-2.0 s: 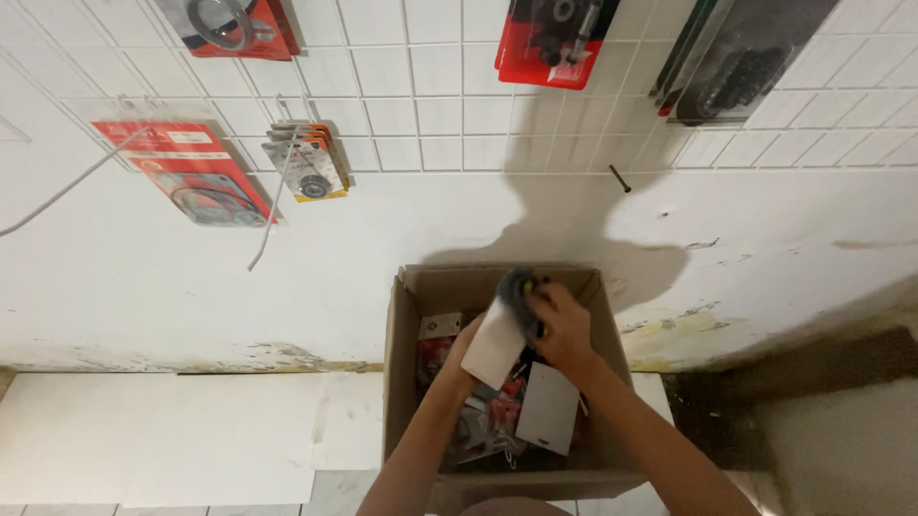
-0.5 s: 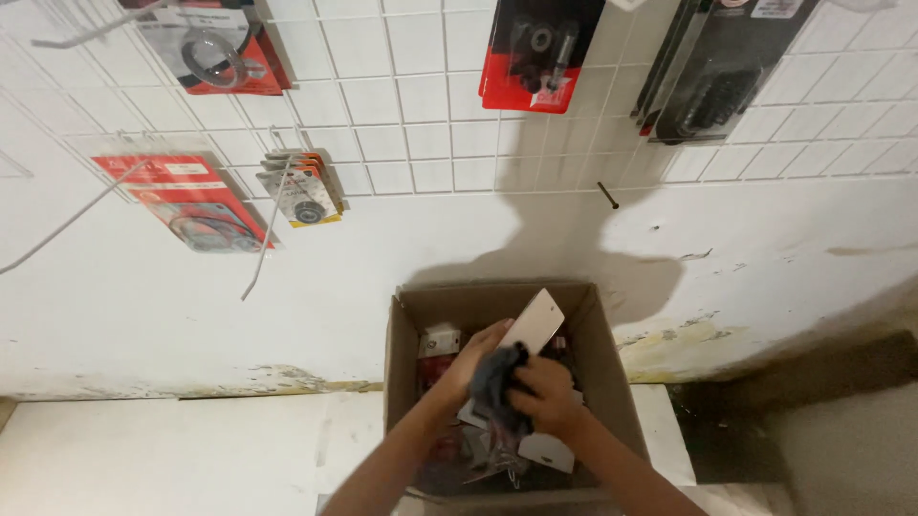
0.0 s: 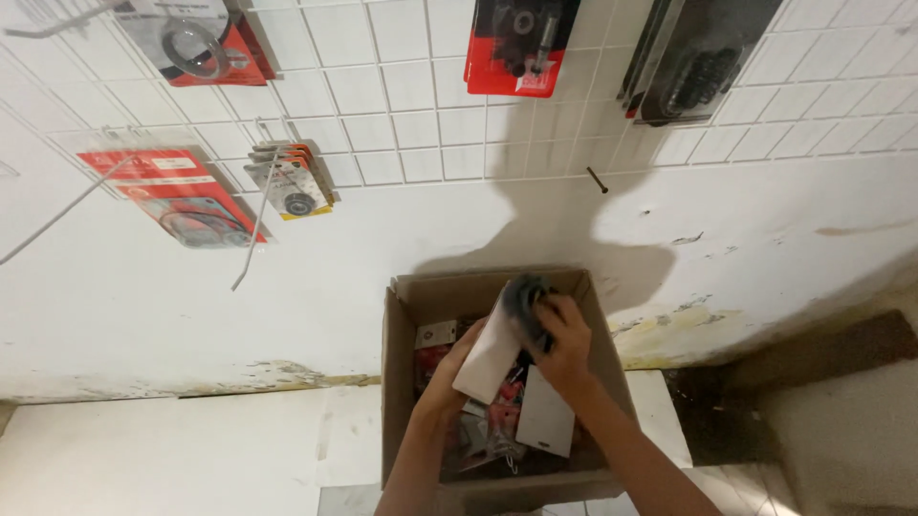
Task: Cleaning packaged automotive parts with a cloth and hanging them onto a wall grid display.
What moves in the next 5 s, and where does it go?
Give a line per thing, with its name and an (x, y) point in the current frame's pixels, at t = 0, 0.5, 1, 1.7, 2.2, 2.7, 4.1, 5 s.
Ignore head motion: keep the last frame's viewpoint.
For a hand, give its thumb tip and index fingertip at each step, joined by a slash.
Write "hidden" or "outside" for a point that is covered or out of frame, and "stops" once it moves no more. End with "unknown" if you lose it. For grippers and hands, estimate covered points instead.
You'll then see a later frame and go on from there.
red and black blister pack of springs with white back: (491, 353) (481, 352) (500, 334) (492, 358) (492, 335) (491, 320) (493, 343) (494, 349)
dark grey and yellow cloth: (526, 310) (507, 322) (475, 370) (517, 293) (488, 320) (466, 385) (530, 294) (526, 294)
left hand: (479, 336)/(498, 317) (472, 330)/(497, 323) (476, 337)/(485, 327) (491, 324)/(504, 323) (495, 342)/(496, 322) (471, 327)/(480, 310) (489, 342)/(490, 326) (472, 325)/(493, 329)
right hand: (514, 324)/(530, 308) (503, 344)/(509, 328) (468, 418)/(476, 368) (503, 305)/(518, 299) (472, 334)/(487, 317) (472, 398)/(466, 390) (521, 297)/(534, 293) (515, 298)/(528, 297)

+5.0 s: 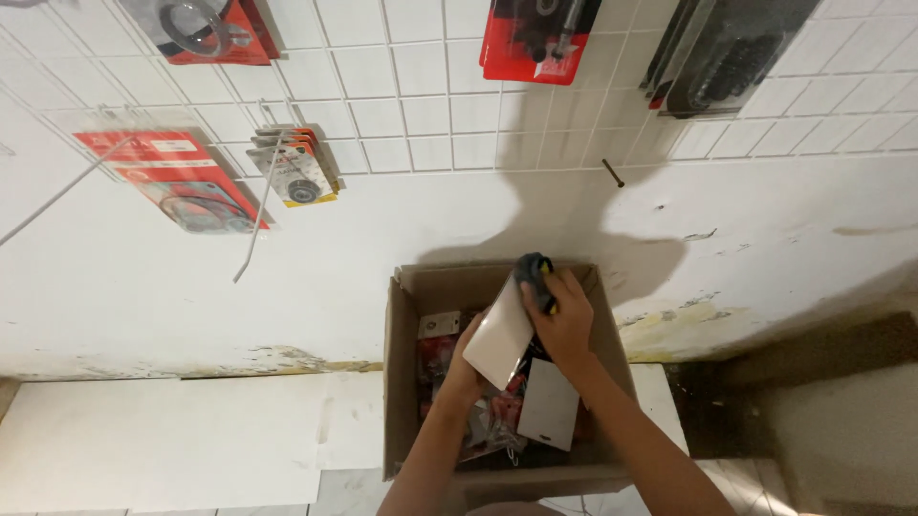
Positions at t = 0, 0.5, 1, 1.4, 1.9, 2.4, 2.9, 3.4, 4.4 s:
red and black blister pack of springs with white back: (501, 335) (501, 330) (516, 311) (515, 314) (513, 320) (498, 317) (500, 343) (494, 334) (509, 296)
dark grey and yellow cloth: (535, 281) (507, 307) (477, 368) (487, 366) (553, 312) (581, 285) (503, 310) (526, 308) (507, 330)
left hand: (478, 311)/(499, 315) (487, 307)/(504, 304) (520, 330)/(516, 295) (500, 327)/(508, 306) (501, 328)/(513, 285) (494, 334)/(476, 297) (504, 357)/(505, 322) (512, 353)/(503, 298) (461, 290)/(514, 285)
right hand: (523, 285)/(537, 285) (496, 332)/(510, 311) (469, 393)/(473, 378) (474, 391)/(478, 371) (517, 313)/(529, 301) (559, 299)/(581, 280) (509, 348)/(496, 319) (532, 327)/(520, 318) (488, 385)/(494, 353)

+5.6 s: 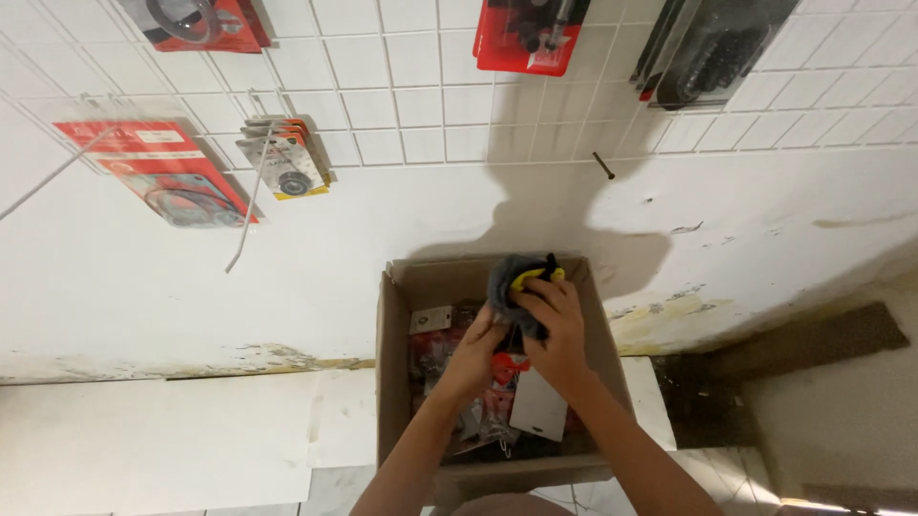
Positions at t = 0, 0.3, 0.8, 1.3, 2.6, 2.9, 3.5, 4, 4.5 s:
red and black blister pack of springs with white back: (505, 333) (493, 292) (478, 282) (483, 296) (498, 324) (494, 349) (497, 340) (502, 329) (496, 359)
dark grey and yellow cloth: (522, 290) (542, 295) (533, 316) (499, 362) (519, 313) (506, 309) (515, 308) (525, 304) (515, 314)
left hand: (508, 318)/(499, 286) (486, 286)/(469, 254) (464, 280)/(448, 259) (453, 304)/(463, 269) (494, 311)/(498, 288) (486, 320)/(496, 296) (490, 315)/(495, 293) (489, 324)/(501, 292) (484, 330)/(495, 303)
right hand: (521, 305)/(513, 295) (536, 315)/(534, 306) (534, 346)/(529, 320) (496, 399)/(492, 371) (533, 346)/(518, 306) (514, 338)/(502, 305) (520, 333)/(510, 306) (533, 337)/(530, 300) (522, 358)/(512, 317)

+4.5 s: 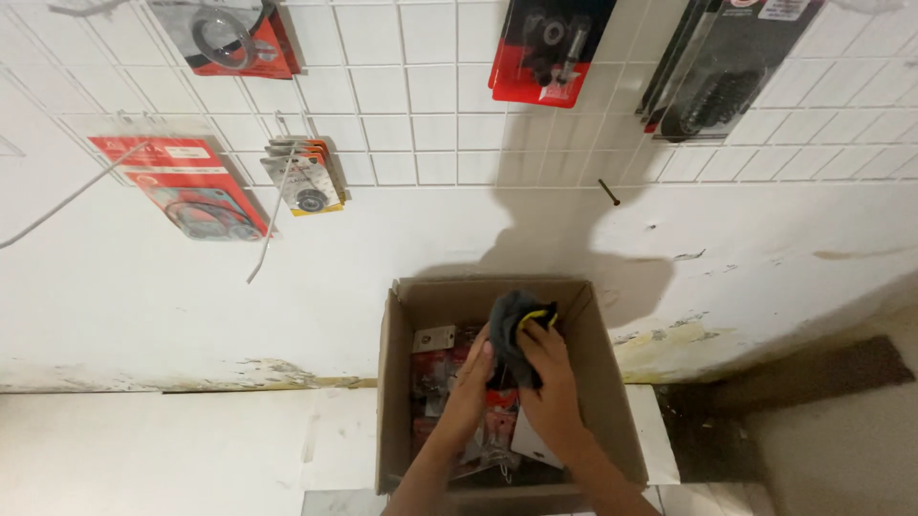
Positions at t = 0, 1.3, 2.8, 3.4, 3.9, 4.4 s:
red and black blister pack of springs with white back: (499, 376) (505, 325) (488, 324) (476, 310) (499, 324) (504, 336)
dark grey and yellow cloth: (518, 333) (527, 332) (511, 356) (523, 357) (547, 320) (524, 326)
left hand: (488, 346)/(498, 321) (491, 330)/(508, 312) (466, 319)/(494, 300) (471, 321)/(477, 299) (507, 345)/(513, 334) (516, 365)/(501, 321)
right hand: (524, 376)/(515, 334) (536, 371)/(526, 337) (515, 405)/(497, 380) (526, 400)/(512, 364) (553, 354)/(546, 321) (539, 372)/(523, 335)

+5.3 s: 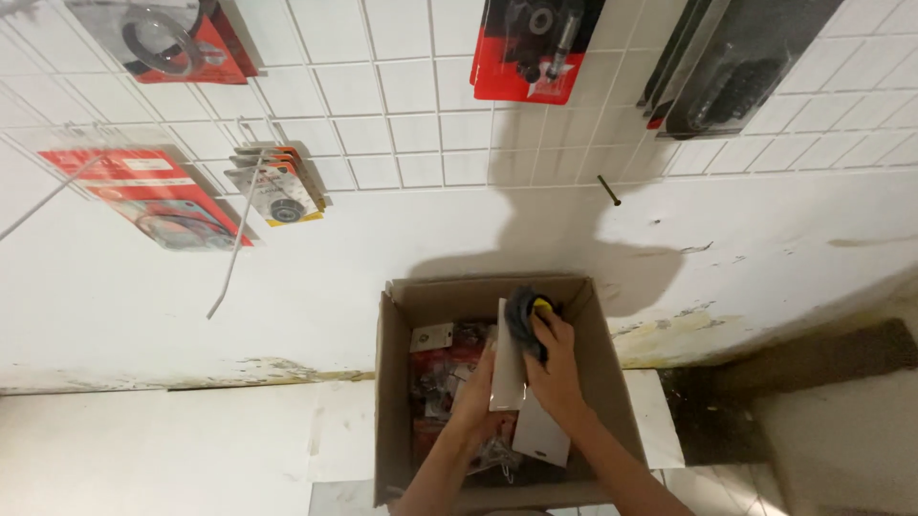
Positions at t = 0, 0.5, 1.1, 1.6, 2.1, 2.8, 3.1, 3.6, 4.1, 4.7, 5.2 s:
red and black blister pack of springs with white back: (506, 358) (465, 351) (510, 307) (653, 220) (758, 123) (767, 117) (754, 113) (752, 112) (731, 89) (710, 66) (660, 146)
dark grey and yellow cloth: (529, 320) (509, 363) (521, 430) stops
left hand: (493, 348)/(507, 337) (458, 326)/(443, 323) (515, 324)/(507, 296) (615, 259)/(615, 195) (739, 178)/(799, 55) (743, 174)/(823, 48) (733, 174)/(801, 44) (736, 174)/(803, 42) (715, 145)/(774, 19) (693, 114)/outside (519, 269)/(501, 216)
right hand: (528, 352)/(531, 318) (510, 381)/(516, 363) (526, 349)/(527, 311) (688, 273)/(730, 223) (827, 166)/(915, 91) (831, 160)/outside (826, 157)/outside (821, 156)/(906, 79) (802, 125)/(864, 52) (768, 96)/(830, 27) (602, 253)/(618, 220)

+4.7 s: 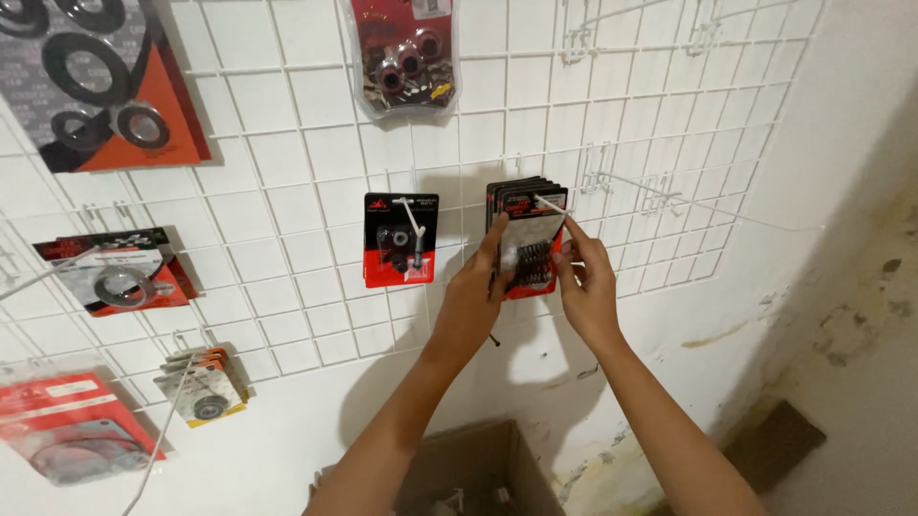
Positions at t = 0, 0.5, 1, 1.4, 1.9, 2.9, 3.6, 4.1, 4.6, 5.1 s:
red and black blister pack of springs with white back: (531, 244) (526, 298) stops
left hand: (512, 273)/(504, 212) (444, 420)/(421, 377) outside outside outside outside outside outside outside outside/(373, 490)
right hand: (559, 255)/(570, 216) (513, 389)/(515, 358) outside outside outside outside outside outside outside outside/(475, 507)

